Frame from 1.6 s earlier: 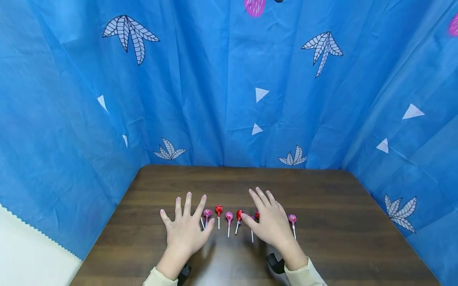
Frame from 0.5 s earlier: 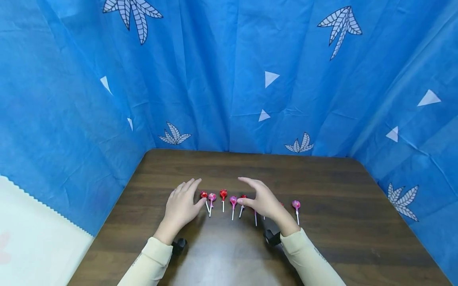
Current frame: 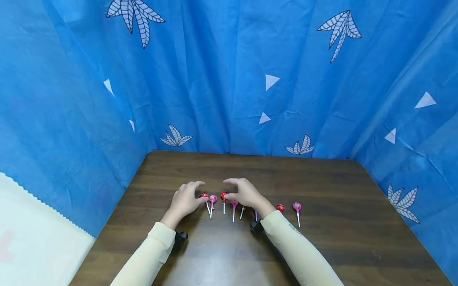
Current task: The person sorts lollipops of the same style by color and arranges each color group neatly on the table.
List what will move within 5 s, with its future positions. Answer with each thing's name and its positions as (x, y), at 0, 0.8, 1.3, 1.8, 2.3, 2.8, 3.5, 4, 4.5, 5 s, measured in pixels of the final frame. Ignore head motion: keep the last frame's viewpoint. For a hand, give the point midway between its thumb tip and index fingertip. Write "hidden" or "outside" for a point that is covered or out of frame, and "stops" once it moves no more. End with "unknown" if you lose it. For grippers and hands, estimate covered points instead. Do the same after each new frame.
red lollipop: (205, 196) (205, 197) (202, 194) (191, 183) (187, 181) stops
red lollipop: (223, 196) (223, 195) (223, 195) (222, 196) (222, 195) (222, 195) (217, 179) stops
left hand: (205, 192) (208, 197) (203, 195) (191, 184) (186, 181) stops
right hand: (223, 191) (219, 197) (218, 198) (218, 198) (218, 198) (217, 197) (214, 180) stops

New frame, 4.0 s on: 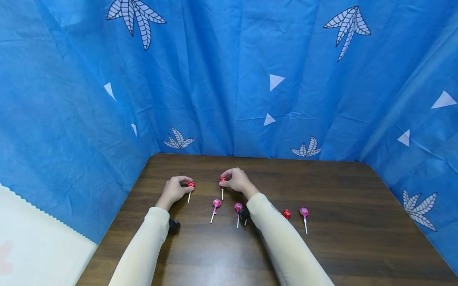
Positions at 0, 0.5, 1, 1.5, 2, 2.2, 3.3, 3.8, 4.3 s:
left hand: (191, 186) (191, 186) (191, 186) (191, 186) (192, 186) (192, 183) (255, 204) stops
right hand: (219, 182) (219, 185) (218, 185) (220, 181) (235, 171) (244, 167) (265, 205) (265, 210) (266, 211)

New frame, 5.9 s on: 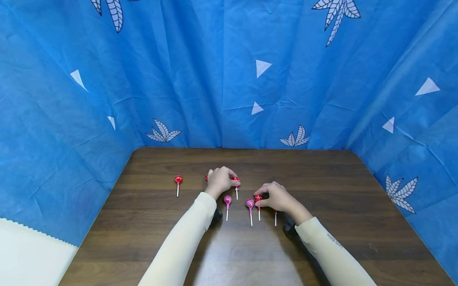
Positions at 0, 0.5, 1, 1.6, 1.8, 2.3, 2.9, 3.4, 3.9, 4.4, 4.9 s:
red lollipop: (258, 199) (258, 198) (261, 183) (257, 179) stops
left hand: (238, 182) (238, 182) (238, 182) (238, 182) (238, 182) (238, 182) (239, 178) (231, 172) (209, 190) (206, 198) (207, 199)
right hand: (254, 203) (254, 202) (258, 186) (255, 181) (255, 181) (254, 183) (258, 175) (269, 179) (272, 202) stops

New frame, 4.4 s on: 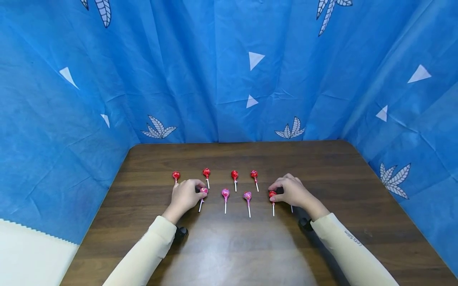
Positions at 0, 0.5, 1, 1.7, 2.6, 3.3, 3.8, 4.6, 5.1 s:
red lollipop: (272, 195) (272, 194) (276, 172) (280, 171) (278, 174) stops
pink lollipop: (204, 191) (204, 192) (204, 192) (204, 191) (204, 191) (203, 191) (203, 192) (170, 211) (166, 217)
left hand: (204, 192) (205, 193) (205, 193) (205, 193) (206, 193) (206, 193) (205, 193) (171, 212) (166, 219)
right hand: (269, 198) (269, 197) (274, 173) (279, 172) (271, 167) (221, 192) (220, 195) stops

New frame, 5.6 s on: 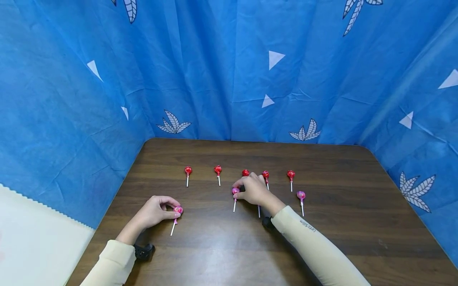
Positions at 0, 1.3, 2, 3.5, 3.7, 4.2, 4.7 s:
pink lollipop: (235, 191) (214, 209) (213, 214) (221, 222) stops
pink lollipop: (258, 209) (258, 209) (258, 209) (258, 209) (258, 209) (258, 209) (264, 194)
left hand: (178, 213) (178, 213) (179, 214) (214, 194) (234, 193) (260, 191) (260, 196)
right hand: (231, 194) (209, 211) (207, 216) (260, 191) (279, 185) (295, 190) (296, 194)

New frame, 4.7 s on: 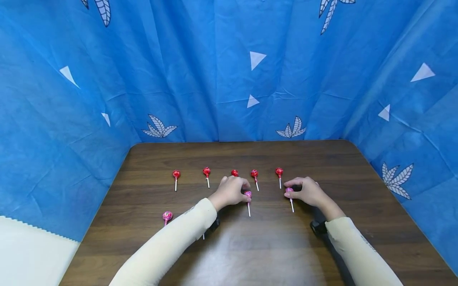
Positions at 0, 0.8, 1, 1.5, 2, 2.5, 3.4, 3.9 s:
pink lollipop: (248, 195) (250, 197) (252, 198) (243, 210) (239, 215) stops
pink lollipop: (289, 191) (290, 192) (291, 193) (290, 193) (289, 193) (286, 193) (262, 210) (259, 212)
left hand: (250, 196) (252, 200) (253, 201) (245, 212) (240, 221) stops
right hand: (285, 191) (286, 193) (286, 193) (286, 193) (286, 193) (284, 192) (259, 208) (257, 213)

